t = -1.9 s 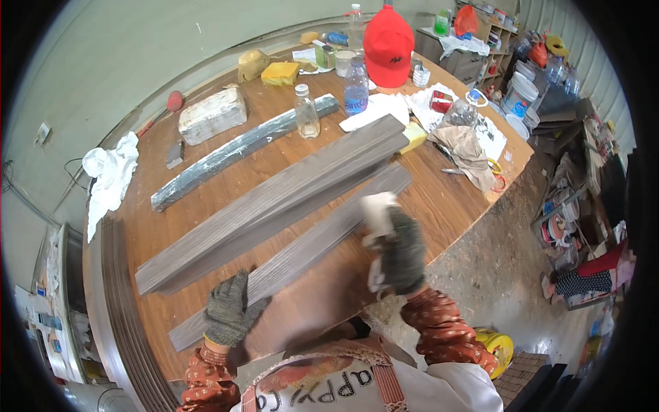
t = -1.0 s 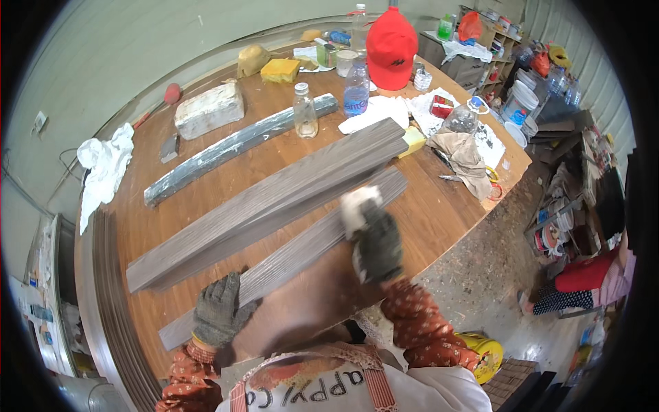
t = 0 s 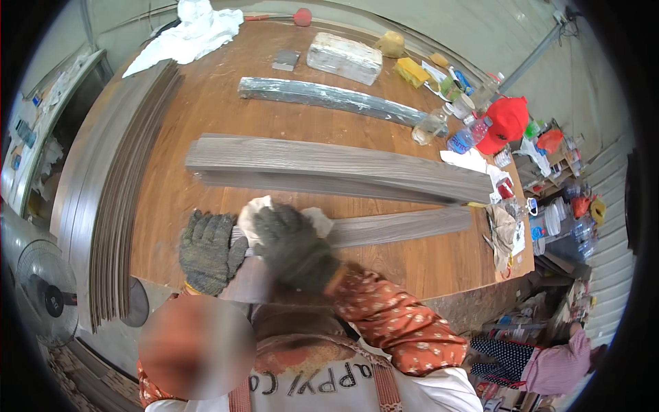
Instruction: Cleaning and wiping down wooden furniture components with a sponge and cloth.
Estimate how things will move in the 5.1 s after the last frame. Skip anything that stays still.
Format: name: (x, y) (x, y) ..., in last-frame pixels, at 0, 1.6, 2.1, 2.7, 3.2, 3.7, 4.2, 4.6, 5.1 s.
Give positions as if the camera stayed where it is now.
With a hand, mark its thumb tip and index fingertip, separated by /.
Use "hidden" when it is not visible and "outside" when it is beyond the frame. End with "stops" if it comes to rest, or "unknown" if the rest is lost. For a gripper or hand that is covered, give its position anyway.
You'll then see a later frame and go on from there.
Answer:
off-white wiping cloth: (270, 214) (292, 247) (336, 241) (306, 241) (180, 262) (178, 286) (207, 328) (233, 312) (230, 310)
small clear glass bottle: (430, 127) (430, 127) (430, 127) (430, 127) (430, 127) (425, 126) (432, 102) (359, 242) (262, 326)
grey wood-grain slat: (345, 232) (335, 233) (339, 235) (335, 235) (346, 232) (316, 229) stops
left hand: (239, 240)/(228, 218) (276, 233)/(290, 241) (336, 237)/(333, 223) (304, 251)/(302, 225) (172, 260)/(151, 251) (186, 285)/(149, 288) (179, 338)/(172, 313) (232, 325)/(203, 294) (239, 318)/(211, 303)
right hand: (269, 248)/(266, 219) (404, 213)/(399, 196) (408, 215)/(400, 200) (408, 218)/(403, 203) (414, 222)/(411, 207) (433, 131)/(442, 111) (437, 96)/(437, 88) (362, 253)/(337, 216) (292, 344)/(269, 302)

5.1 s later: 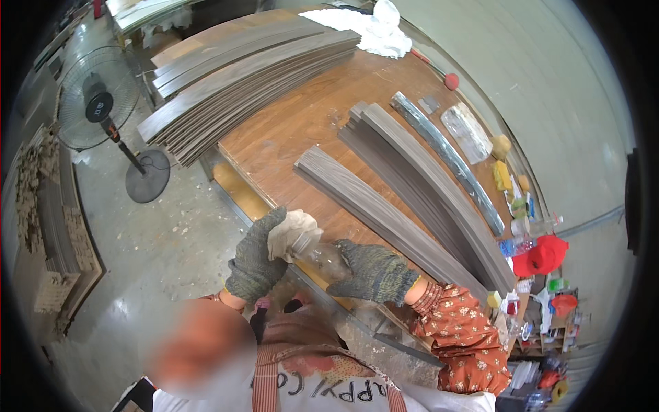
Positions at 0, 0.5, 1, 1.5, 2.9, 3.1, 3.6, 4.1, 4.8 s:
off-white wiping cloth: (292, 233) (308, 253) (376, 291) (345, 261) (360, 240) (318, 220) (310, 216) (302, 213) (269, 197)
small clear glass bottle: (323, 259) (331, 267) (397, 289) (497, 315) stops
grey wood-grain slat: (386, 218) (386, 218) (386, 218) (386, 218) (401, 241) (398, 239) (396, 237) (396, 235) (390, 233)
left hand: (291, 245)/(282, 214) (315, 269)/(301, 236) (378, 286)/(379, 251) (345, 247)/(340, 217) (382, 249)/(401, 225) (352, 224)/(365, 195) (345, 218)/(355, 192) (335, 210)/(342, 182) (304, 189)/(305, 156)
right hand: (329, 292)/(331, 249) (346, 293)/(352, 267) (383, 308)/(394, 279) (485, 309)/(498, 307) (437, 286)/(458, 265) (436, 286)/(456, 264) (436, 286)/(459, 264) (438, 287)/(459, 266) (441, 290)/(460, 267)

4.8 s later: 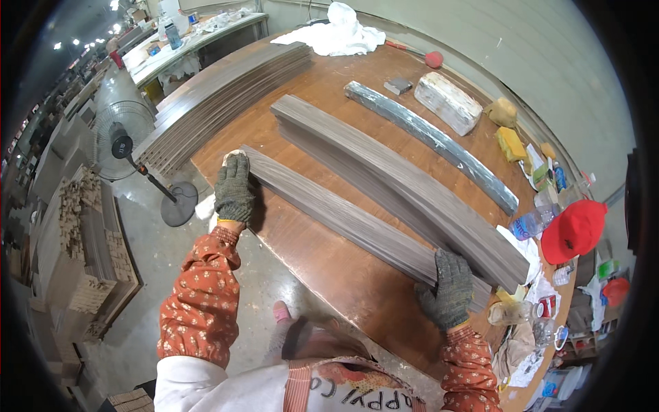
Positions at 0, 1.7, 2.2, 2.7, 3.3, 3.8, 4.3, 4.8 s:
off-white wiping cloth: (218, 194) (209, 177) (255, 70) (271, 123) (193, 194) (348, 210) (462, 277) (481, 336)
grey wood-grain slat: (350, 221) (341, 216) (339, 223) (345, 226) (345, 226) (381, 238) stops
left hand: (251, 185)/(245, 157) (239, 180)/(239, 154) (245, 87)/(256, 65) (269, 127)/(280, 120) (186, 204)/(188, 182) (288, 209)/(307, 185) (326, 234)/(343, 194) (312, 228)/(338, 199)
right hand: (421, 287)/(441, 254) (444, 278)/(451, 254) (435, 285)/(450, 273) (402, 308)/(421, 297) (211, 233)/(220, 195) (322, 248)/(336, 217) (435, 299)/(454, 279) (468, 348)/(487, 343)

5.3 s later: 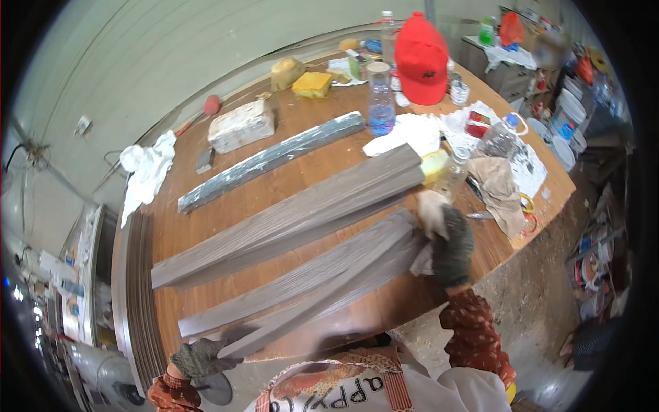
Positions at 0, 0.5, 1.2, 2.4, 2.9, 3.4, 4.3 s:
off-white wiping cloth: (430, 221) (421, 240) (360, 251) (389, 256) stops
small clear glass bottle: (450, 175) (450, 175) (450, 175) (450, 163) (359, 120) (357, 131) (357, 131)
pale yellow sponge: (433, 166) (433, 166) (433, 166) (433, 166) (433, 166) (435, 165) (370, 239)
grey wood-grain slat: (324, 297) (287, 325) (254, 358) (273, 368) (288, 377) (280, 379) (282, 359)
left hand: (239, 367)/(240, 344) (240, 386)/(242, 365) (220, 411)/(205, 392) (272, 411)/(251, 395) outside/(264, 408) outside/(265, 402) outside/(249, 401)
right hand: (436, 232)/(446, 207) (423, 254)/(436, 229) (369, 259)/(359, 235) (456, 134)/(466, 112) (350, 103)/(348, 85) (438, 158)/(433, 146) (377, 258)/(390, 208)

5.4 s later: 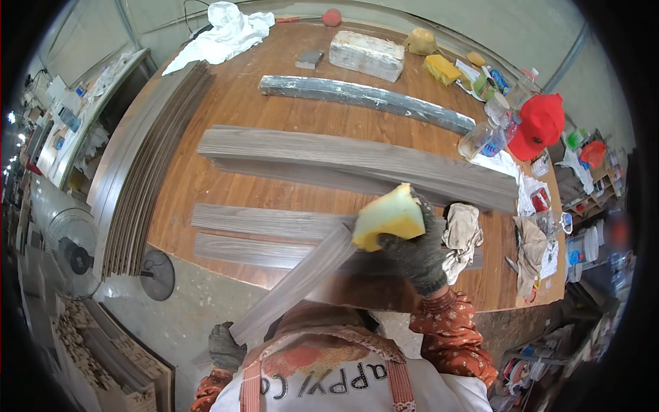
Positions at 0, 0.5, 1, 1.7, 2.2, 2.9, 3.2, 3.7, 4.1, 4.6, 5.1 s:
off-white wiping cloth: (461, 237) (461, 237) (461, 237) (425, 230) (424, 225) (435, 220) (424, 226) (439, 242) (451, 256) (466, 274) (456, 259)
pale yellow sponge: (389, 217) (372, 214) (520, 230) (513, 218) stops
grey wood-grain slat: (280, 297) (282, 295) (285, 286) (304, 288) (307, 294) (304, 283) (289, 287) (289, 262) (281, 278) (118, 147) (145, 127)
left hand: (241, 344)/(231, 325) (238, 343)/(226, 324) (237, 336)/(226, 316) (250, 340)/(240, 316) (246, 340)/(232, 322) (236, 332)/(225, 311) (251, 301)/(249, 284) (324, 262)/(324, 254) (279, 280)/(273, 260) (122, 198)/(107, 192) (133, 182)/(117, 150)
right hand: (377, 240)/(404, 195) (360, 238)/(384, 188) (512, 238)/(538, 222) (419, 252)/(425, 229) (418, 237)/(421, 211) (424, 229)/(427, 208) (422, 240)/(424, 214) (476, 189)/(482, 163) (494, 178)/(507, 156) (514, 254)/(534, 238) (460, 264)/(477, 244)

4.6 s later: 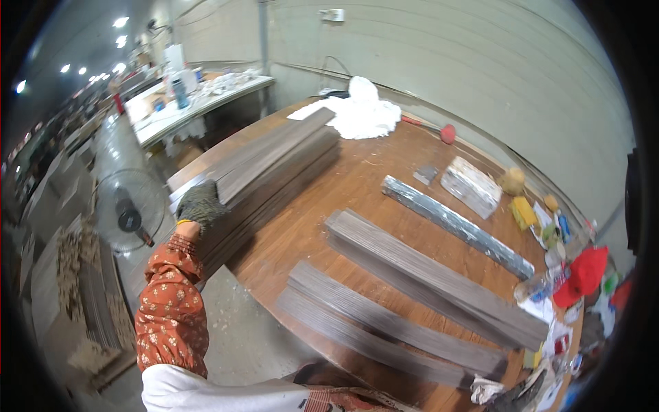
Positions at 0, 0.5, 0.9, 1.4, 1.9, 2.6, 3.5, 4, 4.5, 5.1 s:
off-white wiping cloth: (488, 390) (481, 380) (418, 354) (476, 391) (488, 395) (488, 399) (492, 407) (480, 407) (490, 394) (465, 327)
grey wood-grain slat: (247, 165) (274, 161) hidden hidden hidden hidden hidden hidden hidden hidden
grey wood-grain slat: (371, 347) (371, 347) (375, 351) (385, 360) (388, 349) (400, 344) (416, 361) (417, 352) (414, 352) (398, 342)
grey wood-grain slat: (389, 323) (389, 323) (389, 323) (389, 323) (389, 323) (399, 337) (399, 363) hidden hidden hidden
left hand: (229, 211)/(215, 195) (240, 201)/(239, 164) (357, 353)/(374, 331) (341, 360)/(359, 332) (348, 351)/(369, 319) (384, 352)/(408, 329) (413, 375)/(437, 347) (458, 385)/(482, 360) (461, 380)/(483, 360) (472, 350)/(475, 330)
right hand: (529, 380)/(548, 370) (486, 382)/(504, 369) (404, 378)/(432, 355) (475, 397)/(490, 385) (502, 394)/(512, 386) (503, 395)/(514, 390) (505, 409)/(518, 399) (496, 406)/(507, 399) (506, 391)/(516, 382) (465, 368)/(487, 340)

